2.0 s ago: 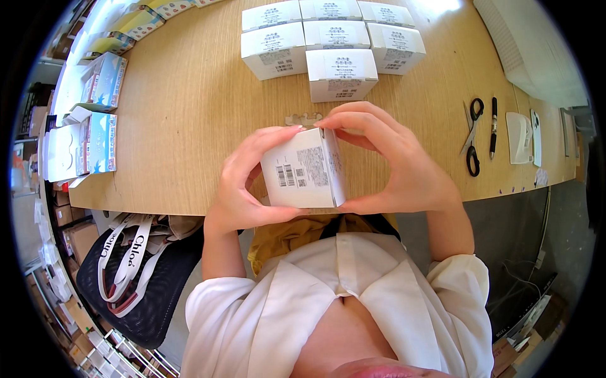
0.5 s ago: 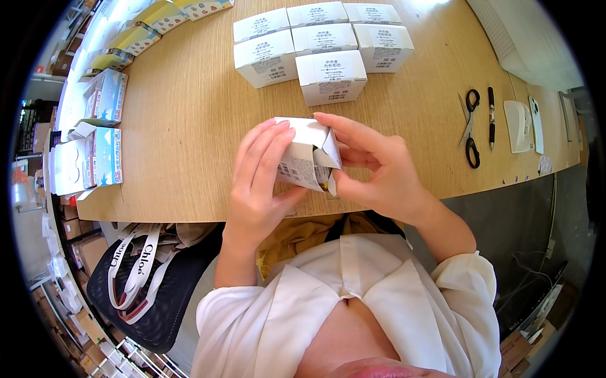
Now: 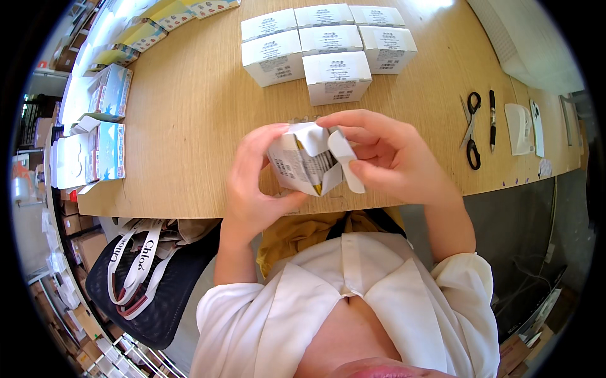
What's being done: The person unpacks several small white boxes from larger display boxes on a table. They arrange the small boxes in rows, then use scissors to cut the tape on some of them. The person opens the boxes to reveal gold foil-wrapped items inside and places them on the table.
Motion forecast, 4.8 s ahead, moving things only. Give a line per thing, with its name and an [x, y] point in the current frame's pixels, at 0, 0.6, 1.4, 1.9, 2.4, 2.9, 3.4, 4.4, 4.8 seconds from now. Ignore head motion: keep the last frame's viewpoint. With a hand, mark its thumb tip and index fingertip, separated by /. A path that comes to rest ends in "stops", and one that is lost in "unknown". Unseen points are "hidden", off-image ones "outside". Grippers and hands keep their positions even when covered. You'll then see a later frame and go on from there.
small white cardboard box: [307, 159] [287, 154] [288, 163] [303, 171] [303, 168] [301, 165] [250, 165] [256, 161] [271, 160]
stack of gold foil packets: [314, 164] [288, 149] [285, 157] [306, 169] [304, 166] [303, 164] [293, 159] [293, 149] [301, 150]
left hand: [304, 188]/[284, 130] [320, 168]/[256, 142] [256, 147]/[251, 135] [257, 162]/[242, 141] [263, 138]/[262, 137] [289, 189]/[265, 134] [243, 192]/[215, 137] [241, 194]/[236, 153] [258, 204]/[236, 150]
right hand: [351, 168]/[324, 120] [330, 103]/[317, 94] [298, 161]/[326, 106] [347, 150]/[352, 109] [325, 120]/[328, 131] [330, 125]/[326, 130] [315, 168]/[317, 148] [307, 174]/[294, 139] [311, 173]/[298, 145]

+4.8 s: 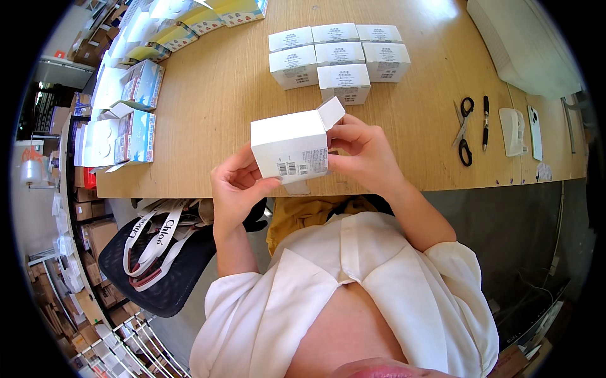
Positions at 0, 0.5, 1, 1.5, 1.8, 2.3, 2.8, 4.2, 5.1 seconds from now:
small white cardboard box: [291, 146] [286, 150] [257, 148] [213, 137] [218, 132] [201, 93] stops
stack of gold foil packets: [315, 140] [323, 142] [298, 146] [301, 130] [297, 133] [291, 133] [292, 134] [294, 137] [289, 148]
left hand: [277, 182]/[262, 138] [270, 182]/[255, 138] [244, 169]/[239, 143] [194, 155]/[202, 142] [195, 153]/[206, 132] [181, 99]/[180, 99] [287, 155]/[268, 120] [291, 150]/[280, 137] [261, 156]/[273, 136]
right hand: [321, 158]/[312, 136] [315, 156]/[310, 151] [305, 149]/[302, 149] [319, 133]/[320, 135] [312, 135]/[327, 122] [306, 152]/[322, 111] [306, 154]/[323, 109] [291, 152]/[299, 120] [305, 151]/[300, 115]

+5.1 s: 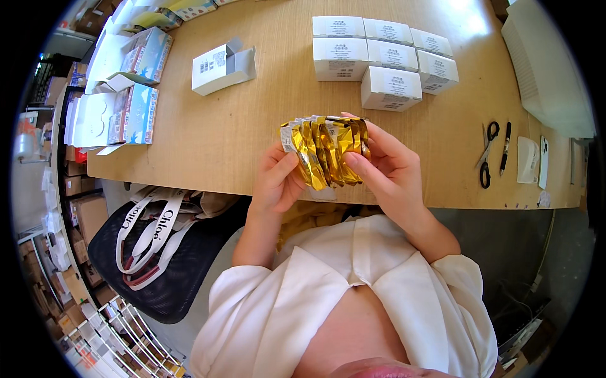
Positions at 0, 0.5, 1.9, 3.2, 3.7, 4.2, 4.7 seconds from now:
stack of gold foil packets: [325, 150] [310, 140] [263, 112] [274, 116] [272, 115] [269, 112] [267, 115]
left hand: [289, 155]/[303, 133] [292, 142]/[294, 123] [269, 113]/[241, 87] [245, 124]/[233, 104] [238, 120]/[235, 110] [250, 121]/[241, 102] [284, 135]/[285, 109]
right hand: [347, 158]/[344, 116] [335, 146]/[336, 109] [330, 157]/[327, 128] [309, 156]/[299, 119] [294, 160]/[282, 123] [284, 168]/[279, 120] [398, 126]/[412, 88]

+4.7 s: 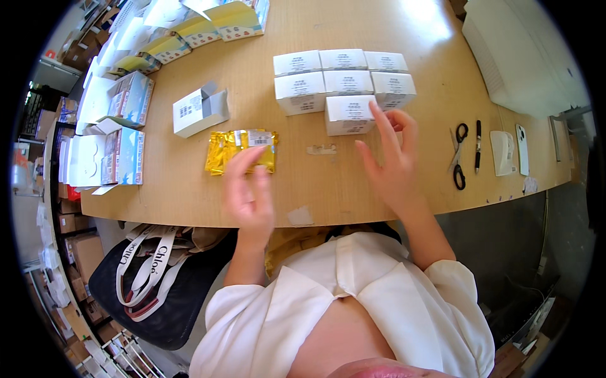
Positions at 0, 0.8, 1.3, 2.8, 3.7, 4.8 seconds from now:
small white cardboard box: [350, 114] [352, 147] [357, 145] [361, 149] [359, 146] [369, 160]
black-handled scissors: [457, 155] [457, 155] [452, 153] [381, 155] [401, 174] [464, 156]
left hand: [257, 169]/[255, 146] [348, 174]/[320, 135] [355, 152]/[331, 123] [342, 139]/[345, 120] [343, 137]/[343, 117] [354, 188]/[362, 132]
right hand: [362, 147]/[368, 109] [406, 160]/[421, 138] [456, 163]/[462, 162] [396, 167]/[391, 153] [425, 183]/[418, 172] [382, 185]/[389, 124]

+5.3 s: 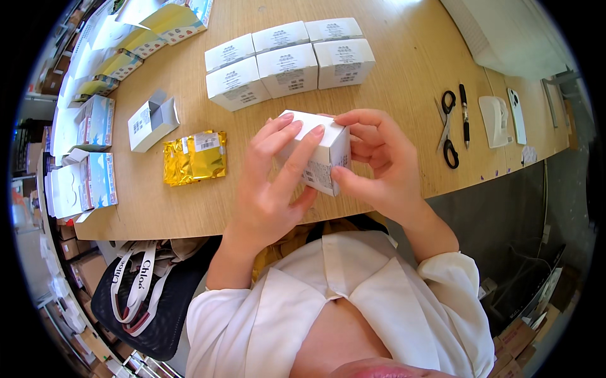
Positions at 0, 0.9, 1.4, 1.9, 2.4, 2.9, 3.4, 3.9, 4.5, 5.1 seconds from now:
small white cardboard box: [314, 151] [299, 148] [302, 162] [302, 156] [297, 164] [296, 164] [308, 168] [313, 167] [281, 158] [103, 183]
stack of gold foil packets: hidden hidden [311, 163] [306, 154] [303, 163] [301, 162] [310, 166] [315, 163] [317, 140] [273, 131]
left hand: [304, 179]/[323, 132] [290, 176]/[300, 127] [297, 189]/[283, 137] [303, 178]/[258, 132] [278, 148]/[273, 133] [280, 168]/[251, 123] [296, 181]/[282, 156] [294, 185]/[287, 153] [264, 182]/[248, 140] [99, 212]/[102, 192]
right hand: [335, 175]/[337, 116] [329, 174]/[312, 120] [352, 162]/[324, 118] [350, 134]/[344, 116] [337, 179]/[333, 177] [351, 168]/[350, 162] [340, 173]/[338, 153] [345, 169]/[345, 151] [341, 163]/[342, 163] [302, 142]/[298, 149]

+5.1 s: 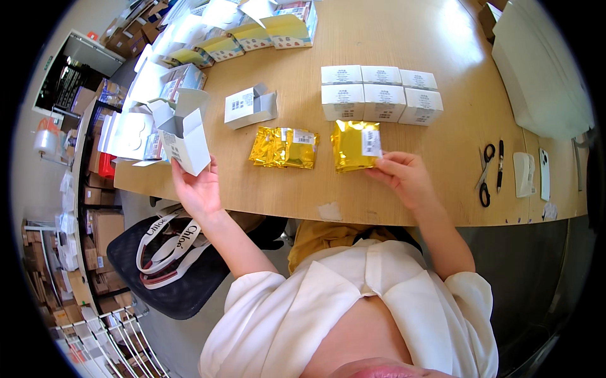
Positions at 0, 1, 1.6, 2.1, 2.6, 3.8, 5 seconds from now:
small white cardboard box: [186, 140] [204, 141] [218, 134] [244, 120] [245, 100] stops
stack of gold foil packets: [357, 146] [322, 149] stops
small white cardboard box: [421, 106] [421, 106] [421, 106] [421, 106] [421, 106] [407, 180] [395, 178]
left hand: [172, 162]/[180, 147] [186, 160]/[193, 146] [193, 139]/[201, 131] [220, 112]/[228, 109] [227, 93]/[224, 96] [396, 171]/[393, 146] [383, 169]/[387, 150]
right hand: [380, 159]/[375, 164] [320, 177]/[305, 150] [376, 164]/[380, 140] [392, 171]/[394, 154] [395, 173]/[396, 160] [412, 194]/[426, 169] [412, 182]/[414, 163]

